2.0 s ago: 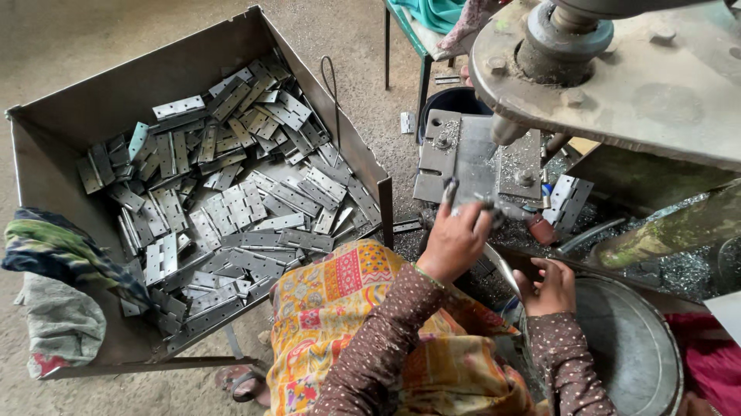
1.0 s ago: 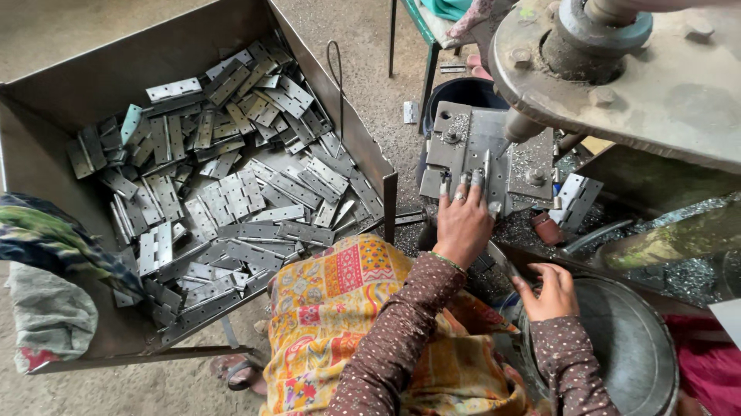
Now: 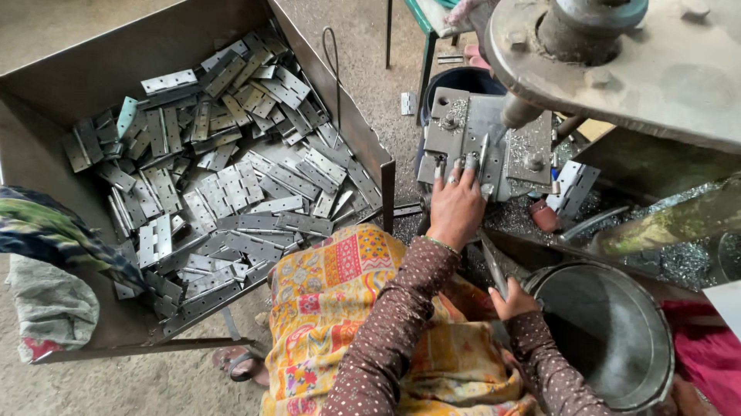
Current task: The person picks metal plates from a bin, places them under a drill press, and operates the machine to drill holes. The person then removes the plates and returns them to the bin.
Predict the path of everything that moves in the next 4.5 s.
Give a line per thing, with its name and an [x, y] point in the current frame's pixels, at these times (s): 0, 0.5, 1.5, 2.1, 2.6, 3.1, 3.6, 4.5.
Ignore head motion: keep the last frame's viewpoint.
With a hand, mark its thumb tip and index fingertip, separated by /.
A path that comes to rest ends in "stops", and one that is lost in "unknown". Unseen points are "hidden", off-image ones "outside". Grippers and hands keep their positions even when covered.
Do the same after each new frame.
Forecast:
metal drill press lever handle: [496, 270] [497, 273] [509, 258] [523, 261] [522, 256] [523, 256] [495, 252] [498, 250]
steel hinge plate: [483, 161] [484, 149] [487, 125] [483, 121] stops
steel hinge plate: hidden hidden hidden hidden [300, 230] [302, 229] [379, 166] [475, 171]
left hand: [477, 200]/[471, 187] [479, 178]/[475, 166] [476, 173]/[474, 166] [444, 194]/[441, 170] [289, 228]/[298, 214] [289, 234]/[298, 225] [360, 197]/[365, 181] [475, 207]/[466, 191]
right hand: [490, 293]/[506, 286] [494, 288]/[511, 287] [502, 285]/[523, 280] [516, 276]/[526, 284] [536, 258]/[551, 254] [534, 260]/[553, 257] [510, 264]/[524, 251] [509, 262]/[523, 249]

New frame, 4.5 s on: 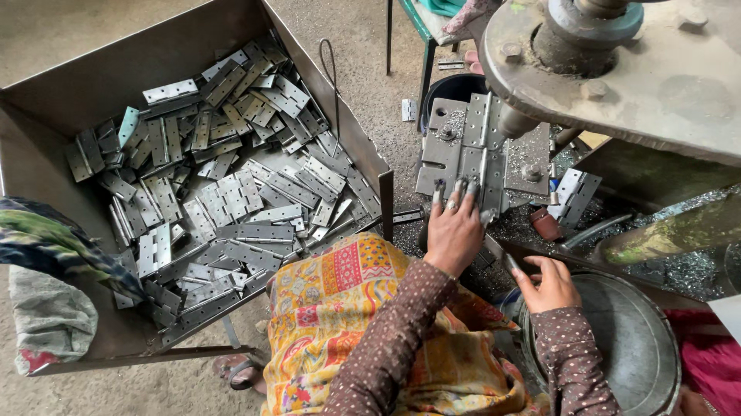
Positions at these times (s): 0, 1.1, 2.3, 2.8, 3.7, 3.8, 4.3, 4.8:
metal drill press lever handle: [505, 259] [495, 279] [495, 284] [513, 266] [512, 268] stops
steel hinge plate: [482, 179] [481, 154] [485, 126] [489, 195] [472, 141] [474, 142] [479, 145] [482, 186]
left hand: [482, 216]/[472, 200] [476, 194]/[472, 185] [474, 163]/[473, 168] [482, 229]/[481, 218] [446, 176]/[444, 154] [437, 171]/[435, 144] [482, 191]/[480, 162] [481, 223]/[474, 195]
right hand: [516, 271]/[530, 258] [492, 296]/[512, 292] [490, 299]/[507, 296] [524, 265]/[542, 257] [524, 269]/[542, 261] [524, 270]/[540, 261] stops

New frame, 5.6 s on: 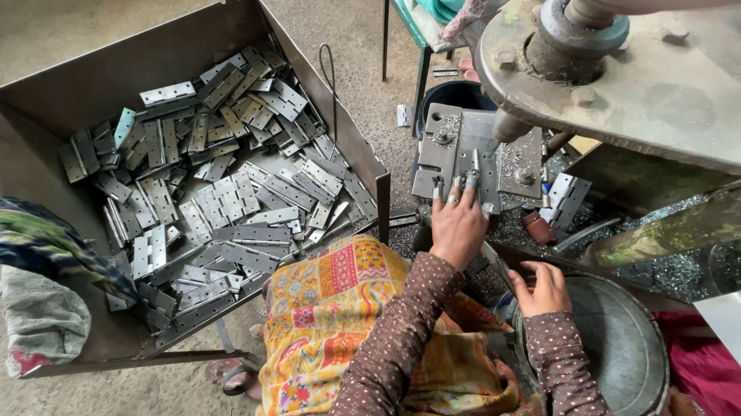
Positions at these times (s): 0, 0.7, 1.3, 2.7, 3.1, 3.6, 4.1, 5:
steel hinge plate: [476, 178] [479, 176] [481, 159] [490, 129] stops
left hand: [483, 208]/[473, 196] [473, 214]/[468, 202] [474, 207]/[470, 199] [477, 172]/[476, 169] [474, 191]/[471, 185] [263, 232]/[253, 216] [236, 238]/[237, 213] [229, 240]/[246, 218]
right hand: [511, 274]/[526, 265] [484, 303]/[507, 290] [488, 299]/[509, 289] [496, 292]/[515, 290] [494, 296]/[509, 300] [522, 262]/[536, 262] [521, 261]/[537, 262] [520, 268]/[537, 265]

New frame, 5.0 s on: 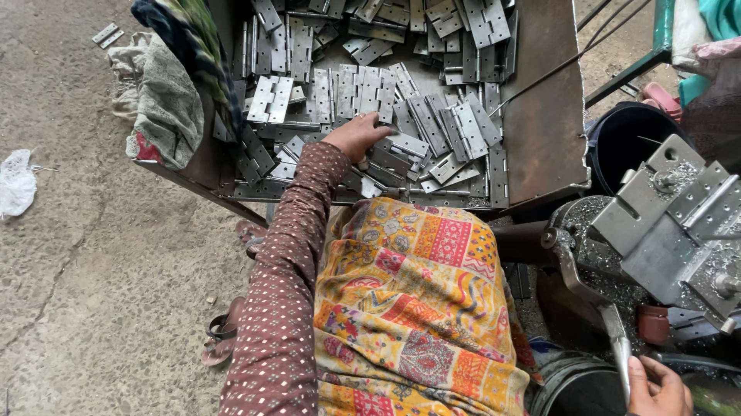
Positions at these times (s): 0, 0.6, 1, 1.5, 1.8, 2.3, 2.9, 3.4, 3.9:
metal drill press lever handle: [619, 347] [627, 349] [636, 352] [639, 354] [638, 352] [633, 350] [632, 351] [576, 338] [588, 335]
steel hinge plate: [705, 203] [705, 203] [705, 203] [705, 203] [705, 203] [705, 203] [705, 203] [719, 184] [722, 171]
steel hinge plate: [390, 159] [512, 155] [580, 194] [591, 186] [622, 224] [677, 272] [693, 262] [700, 252] [700, 234]
left hand: [362, 145]/[392, 134] [495, 148]/[494, 117] [558, 189]/[557, 168] [565, 184]/[558, 165] [608, 219]/[588, 200] [676, 318]/[676, 268] [690, 312]/[684, 271] [693, 294]/[688, 263] [678, 265]/[676, 248]
right hand: [633, 358]/[648, 365] [639, 368]/[651, 370] [646, 376]/[656, 374] [650, 374]/[661, 371] [648, 372]/[660, 371] [636, 371]/[651, 369] [633, 368]/[648, 368] [561, 353]/[589, 356] [572, 350]/[590, 354]

